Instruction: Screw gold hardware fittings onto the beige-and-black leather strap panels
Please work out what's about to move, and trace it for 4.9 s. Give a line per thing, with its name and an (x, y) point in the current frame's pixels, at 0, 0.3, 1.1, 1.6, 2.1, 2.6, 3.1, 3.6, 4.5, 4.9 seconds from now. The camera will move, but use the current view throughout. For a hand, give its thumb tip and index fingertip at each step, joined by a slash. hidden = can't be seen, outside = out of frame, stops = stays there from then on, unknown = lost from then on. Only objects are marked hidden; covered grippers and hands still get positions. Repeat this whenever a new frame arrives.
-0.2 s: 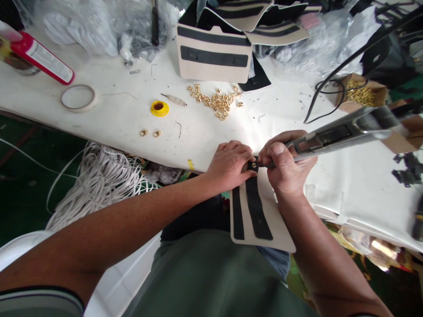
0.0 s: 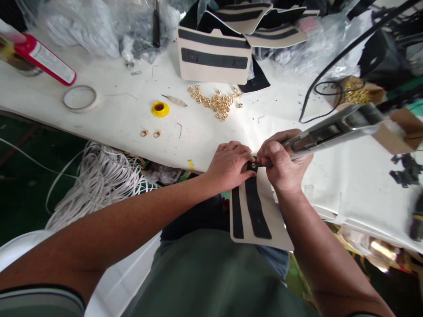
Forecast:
grey corded electric screwdriver: hidden (325, 142) (283, 144) (296, 160) stops
beige-and-black leather strap panel: (256, 206) (255, 205) (262, 195) (248, 207) (183, 219) (176, 217) (182, 210) (235, 240) (249, 239) (247, 242)
gold ring fitting: (157, 134) (157, 134) (157, 134) (157, 134) (157, 134) (169, 145) (185, 160) (207, 183) (259, 236) (255, 238)
left hand: (253, 174)/(252, 163) (253, 174)/(252, 163) (254, 175)/(251, 152) (217, 186)/(212, 175) (182, 210)/(170, 178) (176, 217)/(174, 213) (174, 215)/(181, 213) (225, 234)/(241, 237) (242, 231)/(256, 238) (240, 236)/(253, 239)

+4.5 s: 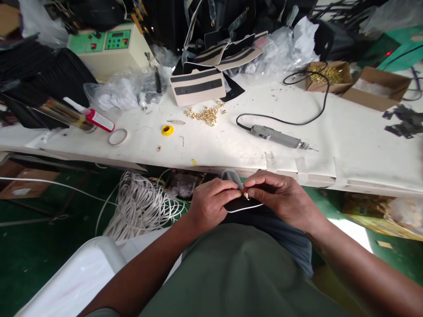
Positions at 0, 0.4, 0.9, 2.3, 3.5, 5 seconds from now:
beige-and-black leather strap panel: (239, 199) (239, 202) (244, 206) (254, 215) (254, 209) (264, 218)
gold ring fitting: (247, 195) (243, 198) (249, 198) (257, 207) (255, 200) (265, 209)
left hand: (233, 195)/(243, 196) (233, 200)/(242, 198) (238, 202)/(244, 201) (248, 207)/(253, 209) (245, 205)/(253, 205) (257, 215)/(262, 214)
right hand: (247, 191)/(244, 188) (246, 196)/(242, 197) (251, 197)/(248, 199) (259, 207)/(254, 207) (259, 212)/(255, 204) (282, 228)/(265, 210)

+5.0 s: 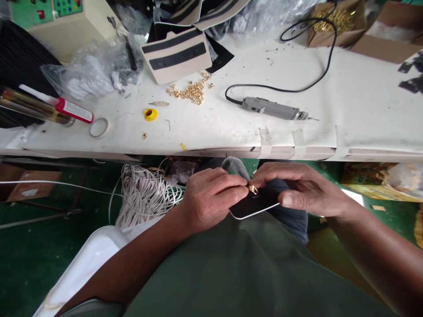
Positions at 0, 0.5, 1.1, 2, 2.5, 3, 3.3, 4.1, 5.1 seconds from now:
beige-and-black leather strap panel: (252, 198) (255, 204) (259, 203) (267, 205) (267, 203) (267, 202) (264, 201) (267, 194) (259, 191)
gold ring fitting: (253, 189) (257, 190) (261, 188) (268, 188) (269, 190) (268, 189) (267, 187) (268, 181) hidden
left hand: (246, 195)/(251, 194) (249, 195)/(255, 195) (252, 194)/(260, 195) (258, 195)/(264, 197) (259, 196)/(266, 196) (257, 198)/(264, 195) (256, 195)/(262, 193) (252, 189)/(266, 187) (250, 190)/(266, 189)
right hand: (271, 208)/(253, 190) (261, 198)/(255, 192) (268, 196)/(258, 194) (274, 197)/(267, 192) (274, 195)/(266, 193) (273, 194)/(266, 197) (271, 193)/(265, 193) (279, 215)/(264, 186) (266, 191)/(257, 184)

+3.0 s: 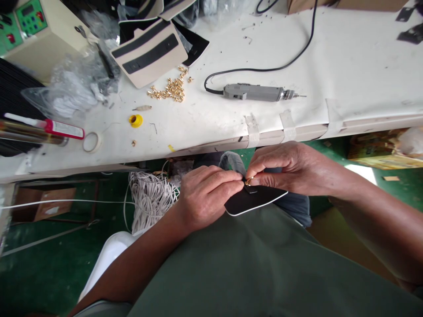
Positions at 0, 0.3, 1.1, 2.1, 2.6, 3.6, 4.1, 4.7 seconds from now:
beige-and-black leather strap panel: (250, 194) (248, 193) (249, 186) (242, 183) (217, 170) (211, 162) (214, 160) (215, 161)
gold ring fitting: (249, 181) (248, 179) (249, 172) hidden hidden hidden hidden hidden
left hand: (241, 191)/(246, 188) (239, 188)/(244, 186) (235, 182)/(247, 179) (234, 183)/(247, 181) (219, 156)/(225, 148) (215, 133)/(210, 122) (216, 133)/(215, 126) (216, 133)/(216, 124)
right hand: (252, 186)/(248, 189) (250, 185)/(247, 185) (259, 206)/(247, 178) (248, 183)/(238, 177) (225, 155)/(224, 156) (215, 126)/(222, 128) (217, 124)/(223, 128) (222, 123)/(218, 117)

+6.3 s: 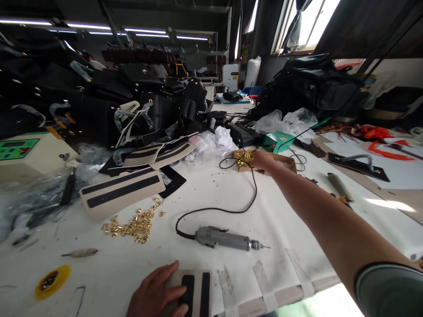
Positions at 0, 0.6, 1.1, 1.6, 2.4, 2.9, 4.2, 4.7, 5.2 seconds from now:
beige-and-black leather strap panel: outside (189, 308) outside outside outside outside outside outside outside
right hand: (247, 159)/(250, 156) (254, 157)/(253, 158) (274, 214)/(265, 205) (294, 218)/(287, 211) (282, 208)/(280, 207) (286, 205)/(284, 205) (283, 211)/(279, 211) (278, 206)/(275, 207) (275, 203)/(273, 204)

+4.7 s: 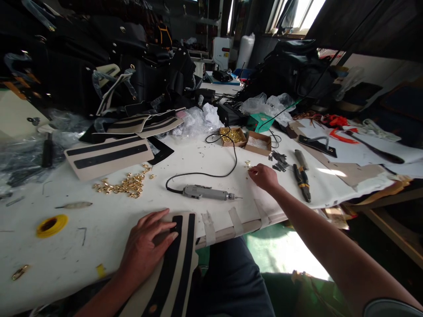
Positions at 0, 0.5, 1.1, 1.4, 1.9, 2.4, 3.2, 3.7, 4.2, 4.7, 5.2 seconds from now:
beige-and-black leather strap panel: (168, 269) (168, 271) (169, 270) (168, 268) (169, 261) (170, 261) (169, 267) (170, 260) (169, 263) (164, 275) (165, 275)
right hand: (251, 172)/(250, 174) (249, 170)/(248, 172) (259, 179)/(260, 181) (259, 186)/(261, 189) (261, 189)/(261, 190) (267, 168)/(269, 168) (260, 184)/(259, 186) (256, 181)/(259, 182) (268, 169)/(266, 170) (269, 172)/(269, 173) (261, 186)/(261, 190)

